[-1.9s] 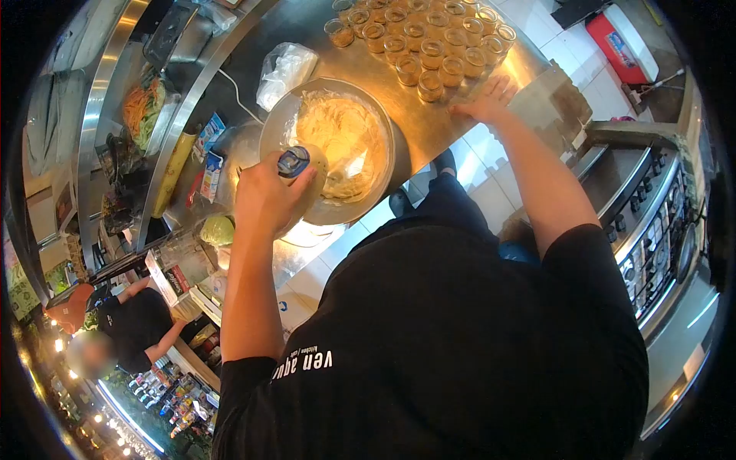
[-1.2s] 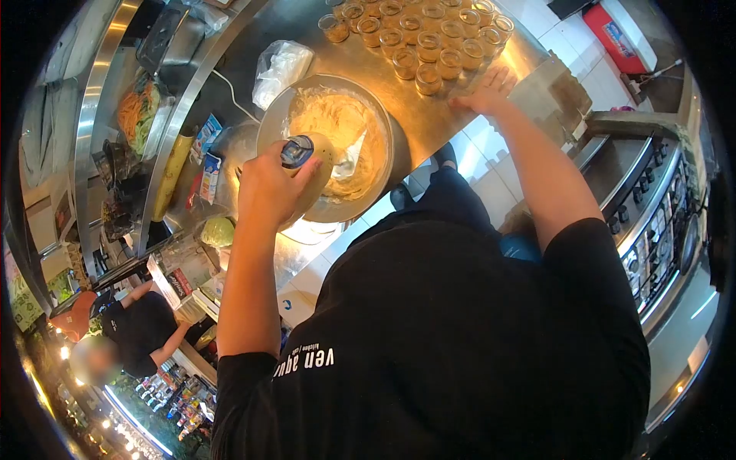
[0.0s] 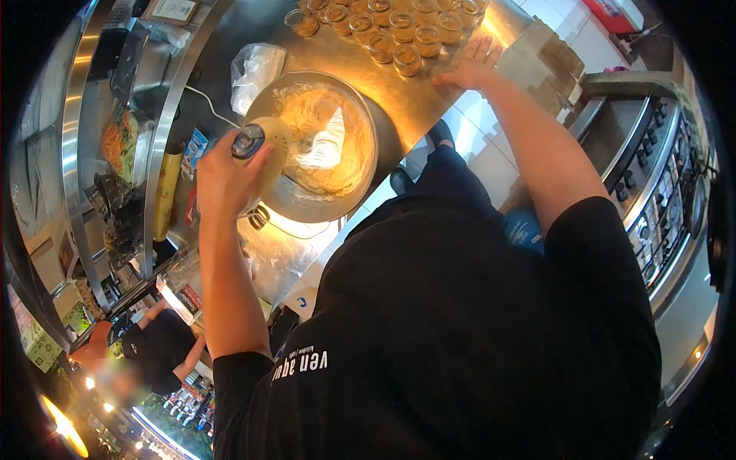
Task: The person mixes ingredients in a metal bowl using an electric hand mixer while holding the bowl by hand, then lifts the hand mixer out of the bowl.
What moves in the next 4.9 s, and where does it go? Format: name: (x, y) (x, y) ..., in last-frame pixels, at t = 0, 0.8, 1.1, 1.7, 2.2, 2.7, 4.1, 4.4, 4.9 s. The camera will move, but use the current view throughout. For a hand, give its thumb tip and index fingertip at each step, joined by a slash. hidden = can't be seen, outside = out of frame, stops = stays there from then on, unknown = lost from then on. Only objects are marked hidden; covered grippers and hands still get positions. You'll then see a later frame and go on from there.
cream electric hand mixer: (261, 159) (299, 98) (301, 100) (305, 130) (290, 149) (262, 183) (284, 159) (282, 170) (287, 169)
left hand: (271, 147)/(245, 134) (324, 64)/(287, 67) (326, 67)/(290, 68) (333, 100)/(294, 99) (312, 122)/(277, 120) (271, 168)/(244, 159) (295, 143)/(268, 139) (293, 150)/(265, 144) (298, 151)/(268, 147)

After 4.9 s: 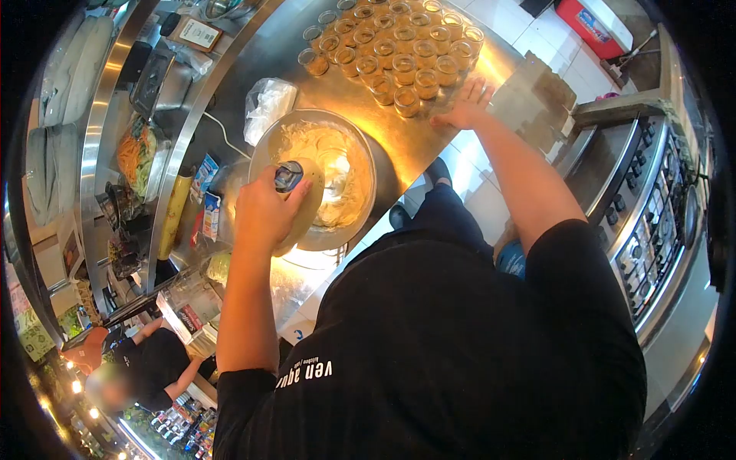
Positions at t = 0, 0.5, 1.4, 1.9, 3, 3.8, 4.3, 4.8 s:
cream electric hand mixer: (298, 199) (297, 182) (292, 220) (281, 236) (280, 214) (304, 212) (302, 189) (300, 182)
left hand: (309, 183)/(282, 177) (309, 167)/(279, 159) (302, 206)/(275, 199) (289, 224)/(263, 216) (284, 197)/(259, 203) (299, 190)/(277, 212) (299, 169)/(279, 189) (297, 162)/(279, 183)
right hand: (431, 125)/(471, 82) (433, 123)/(471, 81) (432, 123)/(472, 81) (433, 124)/(472, 80) (360, 132)/(368, 129) (351, 141)/(357, 143) (373, 164)/(380, 163) (355, 130)/(357, 131)

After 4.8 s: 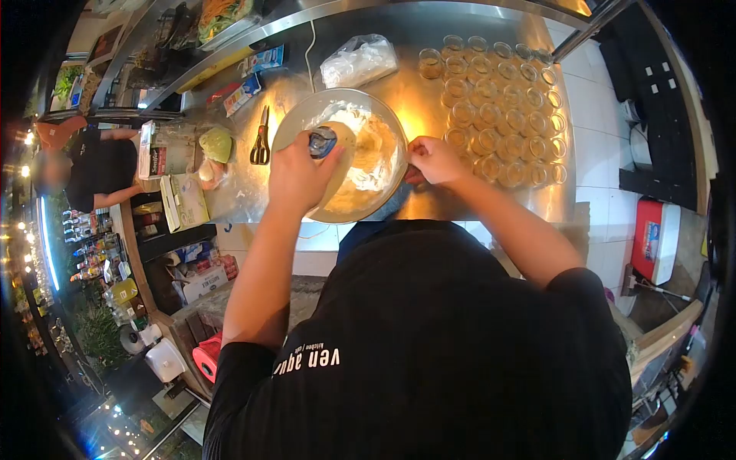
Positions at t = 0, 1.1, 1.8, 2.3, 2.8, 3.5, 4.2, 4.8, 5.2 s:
cream electric hand mixer: (329, 163) (309, 198) (327, 164) (338, 160) (340, 170) (315, 176) (337, 166) (324, 181) (330, 163)
left hand: (341, 148)/(314, 146) (316, 179)/(290, 182) (339, 150)/(308, 143) (347, 141)/(318, 138) (352, 153)/(323, 150) (327, 160)/(298, 154) (349, 148)/(319, 142) (334, 161)/(306, 159) (341, 147)/(312, 149)
right hand: (406, 152)/(406, 153) (409, 158)/(411, 157) (401, 176)/(403, 175) (396, 179)/(399, 179) (386, 194)/(383, 189) (399, 165)/(405, 166) stops

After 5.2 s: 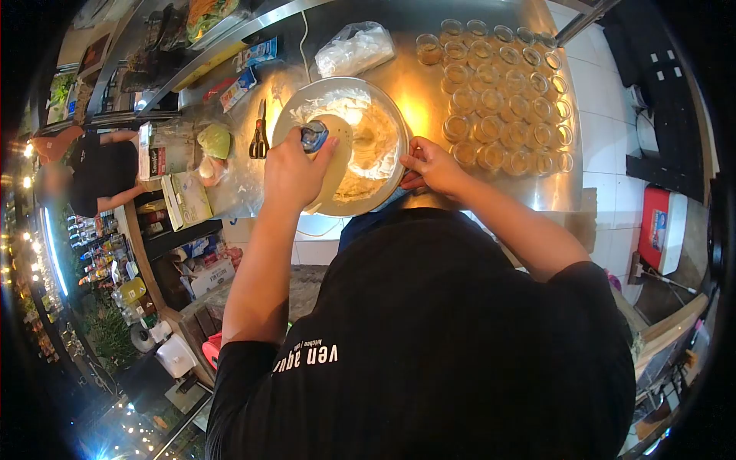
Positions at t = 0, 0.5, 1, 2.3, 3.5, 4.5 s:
cream electric hand mixer: (325, 158) (326, 168) (324, 176) (323, 177) (325, 165) (320, 158)
left hand: (336, 141)/(307, 144) (336, 149)/(306, 148) (333, 160)/(305, 154) (335, 157)/(305, 150) (330, 142)/(305, 144) (326, 128)/(301, 131)
right hand: (399, 159)/(405, 157) (400, 159)/(406, 157) (400, 159)/(406, 157) (399, 164)/(405, 164) (396, 159)/(401, 164) (391, 169)/(398, 174)

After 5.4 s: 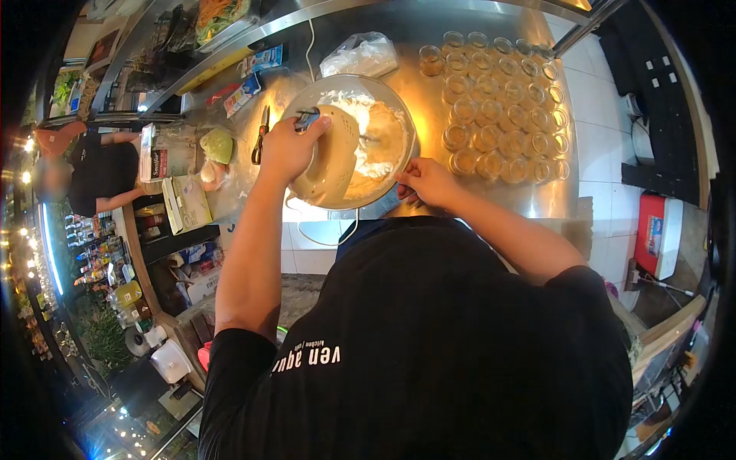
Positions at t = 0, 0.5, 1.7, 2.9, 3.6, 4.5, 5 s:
left hand: (329, 121)/(304, 129) (324, 112)/(301, 122) (299, 125)/(316, 125) (299, 123)/(310, 127) (293, 118)/(305, 121) (287, 128)/(300, 133) (290, 128)/(302, 135)
right hand: (396, 176)/(401, 180) (397, 173)/(403, 178) (398, 172)/(403, 175) (400, 168)/(405, 173) (403, 166)/(407, 171) (404, 161)/(409, 160) (396, 155)/(402, 152)

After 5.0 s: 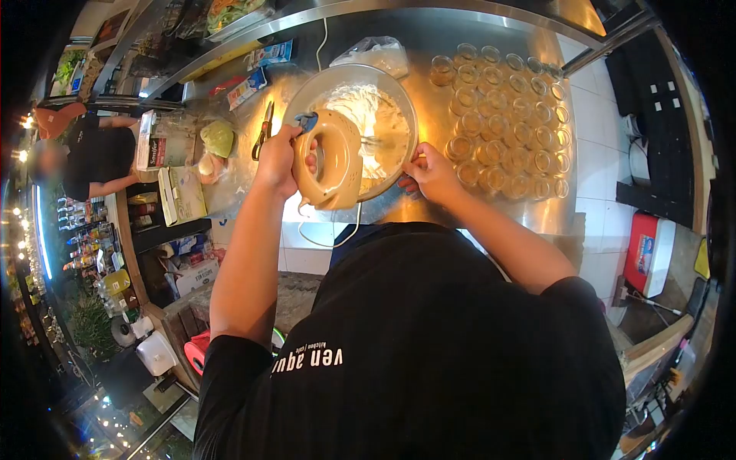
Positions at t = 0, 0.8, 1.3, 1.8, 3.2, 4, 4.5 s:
cream electric hand mixer: (328, 159) (330, 153) (337, 150) (334, 153) (338, 151) (330, 150) (328, 142)
left hand: (298, 128)/(311, 136) (301, 124)/(314, 130) (309, 122)/(321, 125) (306, 122)/(317, 128) (324, 120)/(333, 125) (313, 123)/(324, 123) (306, 117)/(316, 113)
right hand: (402, 164)/(407, 161) (399, 168)/(406, 164) (407, 148)/(411, 155) (400, 173)/(405, 178) (395, 174)/(401, 179) (395, 175)/(402, 181) (407, 154)/(411, 156)

